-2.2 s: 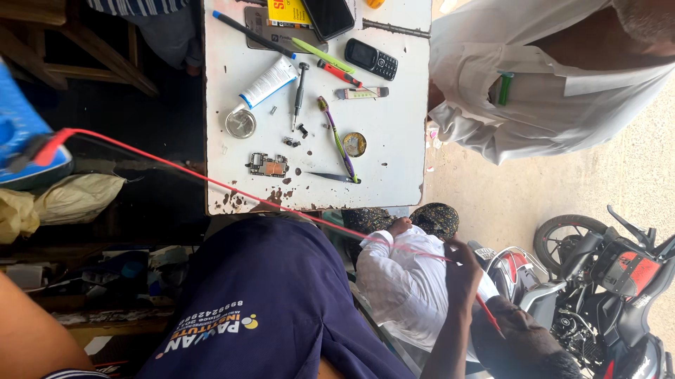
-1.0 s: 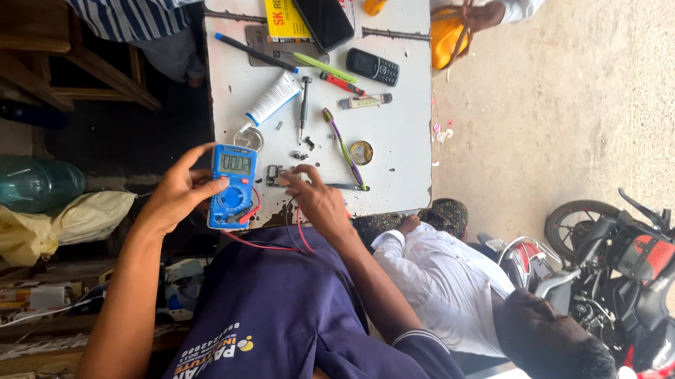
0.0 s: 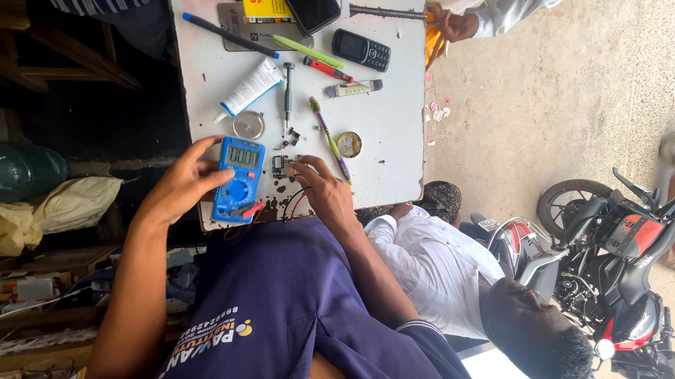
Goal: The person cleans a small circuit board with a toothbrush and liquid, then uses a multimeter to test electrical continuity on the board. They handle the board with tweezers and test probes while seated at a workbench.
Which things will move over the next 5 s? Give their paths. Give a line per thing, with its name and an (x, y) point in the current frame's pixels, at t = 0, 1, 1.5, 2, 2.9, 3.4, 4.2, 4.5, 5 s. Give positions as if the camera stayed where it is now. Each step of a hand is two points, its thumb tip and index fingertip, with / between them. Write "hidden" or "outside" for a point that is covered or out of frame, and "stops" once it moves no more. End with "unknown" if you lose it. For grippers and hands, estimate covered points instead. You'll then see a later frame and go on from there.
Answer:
blue digital multimeter: (238, 181) (224, 150) stops
red test probe: hidden (316, 278) (327, 213) (345, 186) (319, 190) (318, 191) (318, 188) (321, 187) (322, 184)
black test probe: hidden hidden (298, 224) (261, 202) (274, 196) (277, 198) stops
small circuit board: (289, 166) (283, 158) (283, 158) (283, 158) (283, 154) stops
left hand: (230, 172)/(224, 139) (312, 229)/(326, 209) (296, 202)/(301, 187) (280, 183)/(279, 175) (284, 179)/(280, 170) stops
right hand: (299, 179)/(292, 165) (304, 263)/(285, 254) (313, 208)/(315, 192) (335, 180)/(335, 162) (308, 184)/(309, 170) (307, 183)/(310, 172) (307, 181)/(310, 171) stops

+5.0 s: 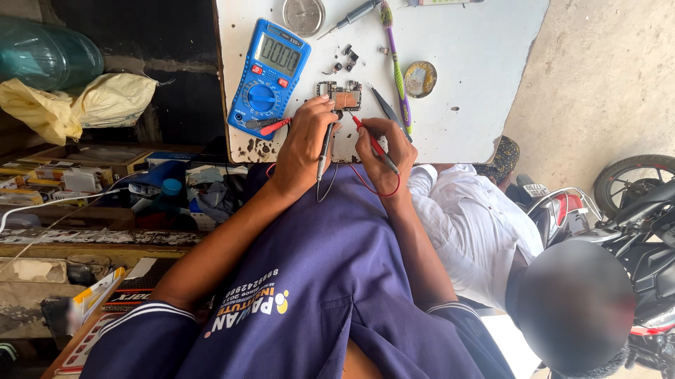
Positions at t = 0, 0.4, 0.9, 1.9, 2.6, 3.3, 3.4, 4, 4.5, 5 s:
red test probe: (373, 141) (379, 120) (261, 73) (258, 88) (275, 85) (268, 89) (264, 89) (404, 108) (377, 142) (378, 140)
black test probe: (325, 148) (303, 194) (235, 142) (245, 146) (247, 145) (249, 147) (248, 148) (264, 167) (318, 146) (318, 145)
left hand: (332, 128)/(334, 117) (327, 156)/(322, 146) (232, 102)/(237, 83) (240, 109)/(241, 85) (240, 109)/(240, 84) (244, 111)/(241, 85) (245, 111)/(241, 85) (287, 132)/(279, 122) (333, 127)/(339, 111) (331, 123)/(336, 112)
right hand: (362, 132)/(368, 123) (354, 117)/(353, 106) (265, 119)/(258, 96) (273, 109)/(266, 104) (276, 108)/(265, 99) (276, 108)/(267, 107) (274, 108)/(266, 107) (385, 107)/(385, 96) (367, 132)/(372, 115) (366, 130)/(374, 125)

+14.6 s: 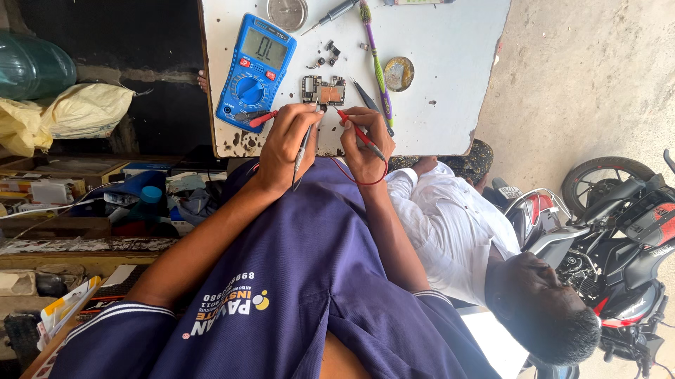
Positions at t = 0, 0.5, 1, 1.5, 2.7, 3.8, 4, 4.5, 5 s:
left hand: (314, 125)/(319, 113) (314, 125)/(319, 114) (315, 125)/(319, 115) (315, 125)/(319, 115) (316, 126)/(321, 114) (327, 128)/(330, 114) stops

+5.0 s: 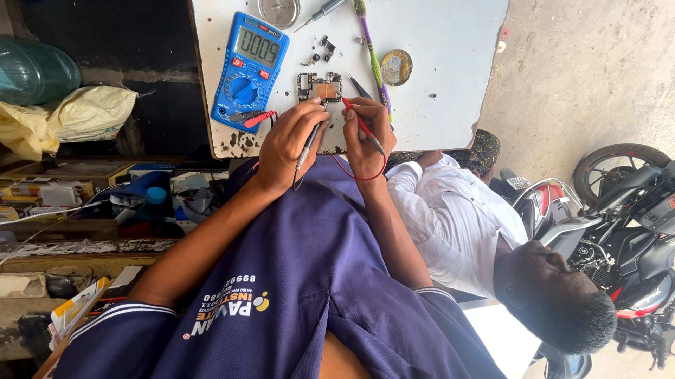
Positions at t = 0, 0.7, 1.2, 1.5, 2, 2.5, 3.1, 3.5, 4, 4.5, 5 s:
blue digital multimeter: (250, 73) (250, 73) (250, 73) (250, 73) (250, 73) (250, 73) (250, 73) (244, 92) (141, 50) outside outside
red test probe: (363, 125) (363, 126) (363, 125) (363, 126) (372, 125) (356, 121) (292, 143) (312, 129) (248, 195) (193, 182) (141, 169)
black test probe: (308, 144) (308, 145) (308, 144) (308, 145) (309, 154) (250, 161) (284, 169) (311, 148) (271, 211) (207, 196) hidden
left hand: (323, 125)/(325, 113) (324, 126)/(324, 113) (325, 125)/(324, 113) (324, 126)/(325, 112) (325, 129)/(327, 117) (251, 119)/(259, 92) (266, 137)/(279, 122) (268, 118)/(208, 56) (198, 93)/(105, 30) outside outside
right hand: (351, 111)/(356, 110) (352, 111)/(356, 110) (351, 111)/(356, 111) (352, 111)/(356, 110) (362, 113)/(364, 110) (342, 119)/(340, 110) (295, 171)/(287, 130) (308, 157)/(302, 138) (279, 217)/(253, 216) (191, 224)/(186, 211) (141, 197)/(128, 196)

